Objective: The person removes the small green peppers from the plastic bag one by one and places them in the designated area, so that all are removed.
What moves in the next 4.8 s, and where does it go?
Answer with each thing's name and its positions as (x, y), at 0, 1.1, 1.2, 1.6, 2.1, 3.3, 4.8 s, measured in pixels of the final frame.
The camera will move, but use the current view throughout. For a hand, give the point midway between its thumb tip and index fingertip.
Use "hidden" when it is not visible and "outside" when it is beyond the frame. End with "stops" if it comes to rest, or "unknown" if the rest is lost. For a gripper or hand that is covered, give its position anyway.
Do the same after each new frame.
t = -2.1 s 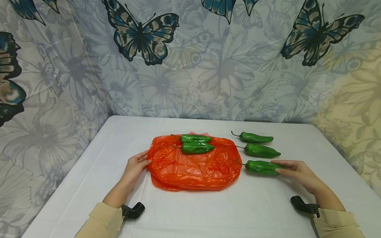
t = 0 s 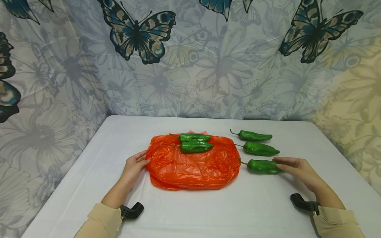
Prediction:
right hand: (282, 162) (265, 137) (262, 136) (246, 132) (230, 134) (207, 137) (203, 145)

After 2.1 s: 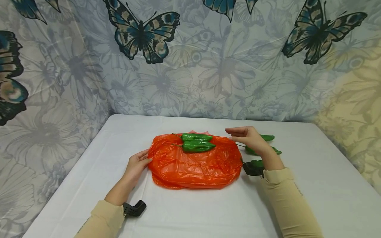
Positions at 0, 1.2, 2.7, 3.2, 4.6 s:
right hand: (232, 134) (209, 137) (205, 144) stops

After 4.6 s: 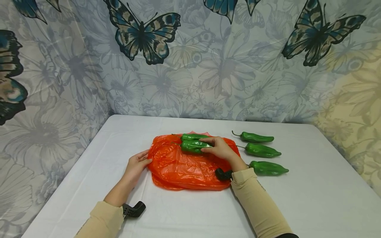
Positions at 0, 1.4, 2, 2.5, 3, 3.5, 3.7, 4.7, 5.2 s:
green pepper: (197, 147) (207, 140) (223, 148) (239, 155) (253, 163) (262, 171) (262, 172) (269, 182) (270, 186)
right hand: (205, 145) (216, 139) (233, 147) (250, 155) (264, 163) (273, 171) (273, 172) (278, 182) (280, 185)

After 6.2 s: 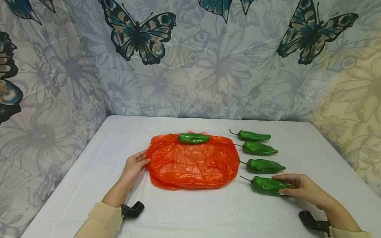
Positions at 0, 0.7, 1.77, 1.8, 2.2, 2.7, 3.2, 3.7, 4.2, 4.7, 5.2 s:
right hand: (283, 185) (282, 184) (278, 164) (277, 162) (267, 149) (245, 134) (224, 120) (210, 120) (202, 129) (200, 130) (199, 137)

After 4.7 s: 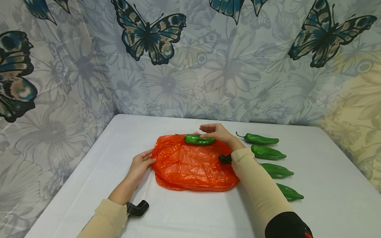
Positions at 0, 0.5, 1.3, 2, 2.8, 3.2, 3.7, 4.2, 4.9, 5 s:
green pepper: (199, 139) (199, 140) (199, 140) (199, 137) (203, 132) (209, 135) (216, 144) (231, 155) (258, 173) (260, 175)
right hand: (206, 132) (205, 138) (206, 139) (206, 136) (211, 131) (217, 134) (224, 143) (240, 155) (266, 173) (269, 175)

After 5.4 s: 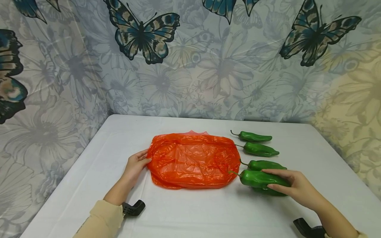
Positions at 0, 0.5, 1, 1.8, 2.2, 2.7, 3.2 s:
green pepper: (263, 180) (270, 187) (272, 196) (276, 206) (276, 210) stops
right hand: (271, 179) (278, 188) (280, 195) (285, 205) (286, 209) (285, 209) (286, 206)

